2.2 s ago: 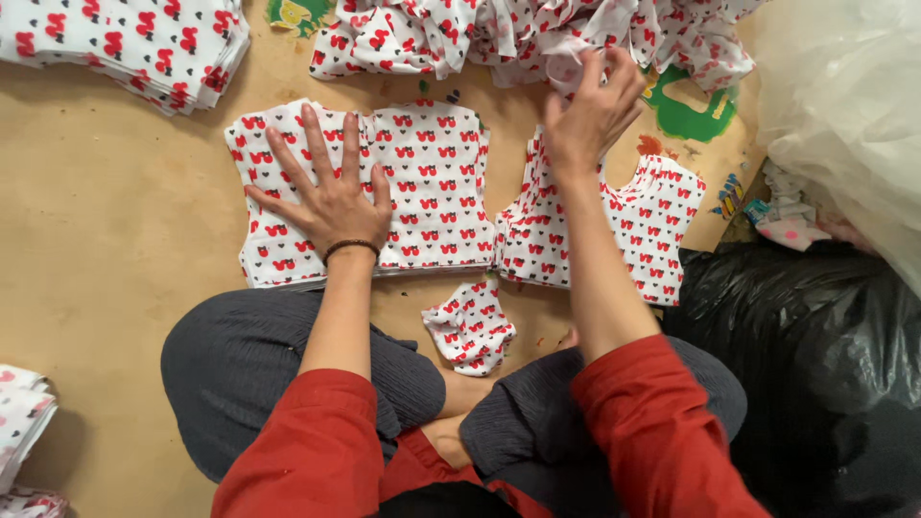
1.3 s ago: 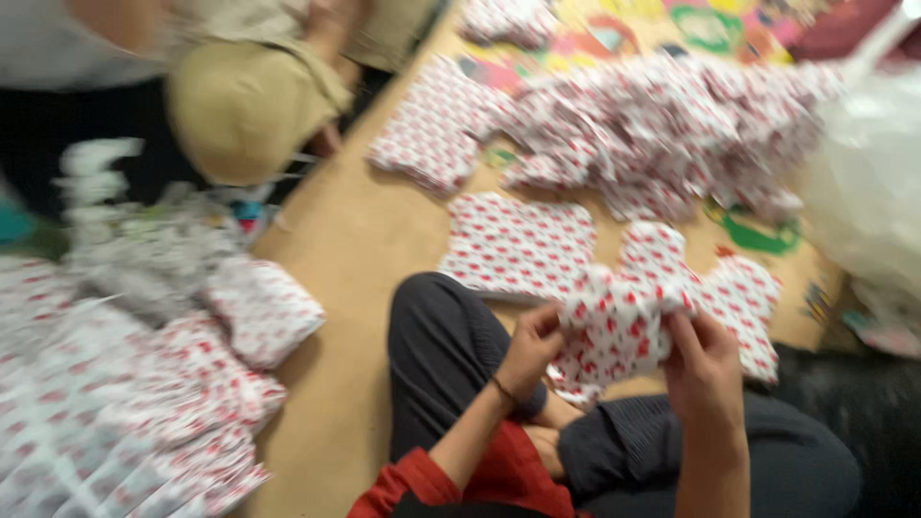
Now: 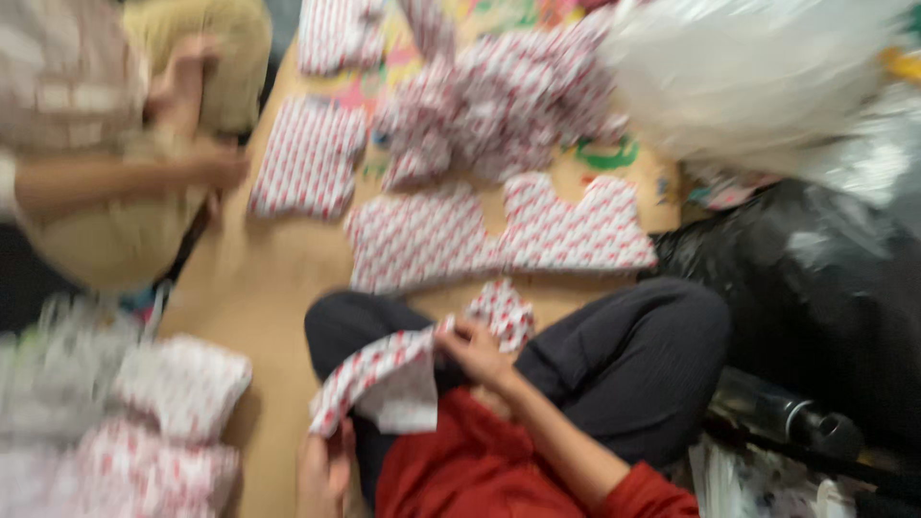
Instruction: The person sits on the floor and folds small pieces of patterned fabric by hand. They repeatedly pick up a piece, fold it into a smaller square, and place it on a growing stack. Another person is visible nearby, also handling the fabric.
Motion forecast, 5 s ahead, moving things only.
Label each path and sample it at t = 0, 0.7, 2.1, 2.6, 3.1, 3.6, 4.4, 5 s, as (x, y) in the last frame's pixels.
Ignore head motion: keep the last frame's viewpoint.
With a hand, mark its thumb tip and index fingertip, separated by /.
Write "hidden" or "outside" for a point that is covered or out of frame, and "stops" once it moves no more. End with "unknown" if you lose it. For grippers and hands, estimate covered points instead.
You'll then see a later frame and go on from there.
white fabric piece with red print: (386, 377) (370, 341) (423, 206) (424, 222) stops
white fabric piece with red print: (502, 312) (502, 312) (502, 312) (502, 312) (498, 309) (494, 312) (455, 345) (443, 339)
left hand: (321, 414)/(324, 404) (358, 397)/(351, 397) (372, 262)/(372, 254) (374, 295)/(378, 288) (367, 255)/(359, 256) (425, 299)/(426, 290) (396, 323)/(457, 293) (418, 344)/(418, 336)
right hand: (437, 332)/(445, 345) (463, 375)/(457, 367) (488, 231)/(480, 221) (495, 247)/(488, 244) (516, 291)/(522, 285) (498, 302)/(504, 298) (493, 327)/(511, 283) (478, 324)/(484, 311)

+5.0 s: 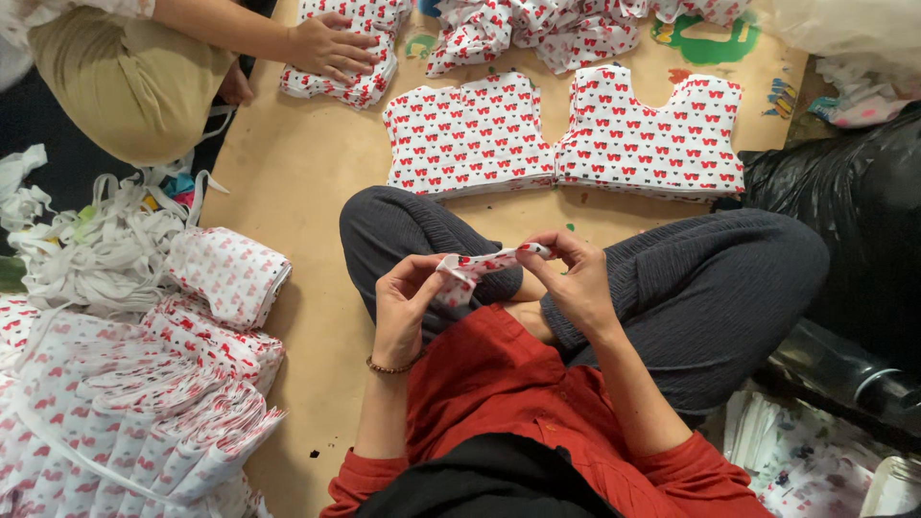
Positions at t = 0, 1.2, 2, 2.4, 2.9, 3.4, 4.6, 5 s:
white fabric piece with red print: (476, 269) (501, 231) (444, 287) (471, 241) (465, 80) (468, 136) (469, 146) (469, 146)
crumpled bunch of red-printed white fabric: hidden hidden hidden hidden hidden hidden (483, 15) outside
left hand: (449, 273)/(449, 264) (466, 247)/(471, 240) (407, 305)/(393, 287) (367, 251)/(382, 237) (376, 105)/(375, 93) (406, 195)/(408, 184) (406, 194)/(400, 208) (404, 185)/(396, 195)
right hand: (517, 256)/(525, 243) (546, 206)/(544, 194) (497, 264)/(490, 252) (577, 203)/(573, 188) (578, 63)/(579, 48) (544, 172)/(537, 166) outside outside

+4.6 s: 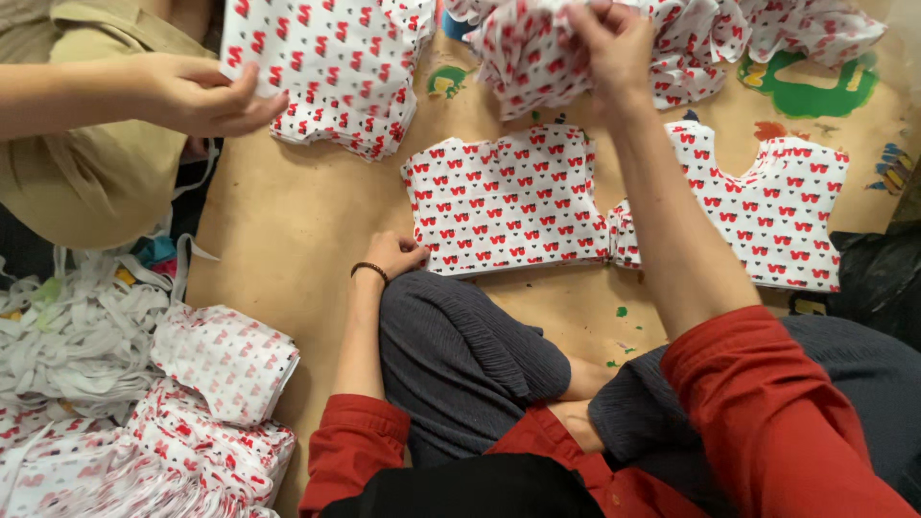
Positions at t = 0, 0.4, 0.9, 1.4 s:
crumpled bunch of red-printed white fabric: (535, 55) (607, 41) (614, 236) (463, 427)
left hand: (424, 251)/(418, 267) (422, 241)/(413, 251) (577, 298)/(526, 227) (404, 447)/(366, 420)
right hand: (566, 13)/(570, 28) outside (675, 237)/(664, 216) (519, 440)/(516, 398)

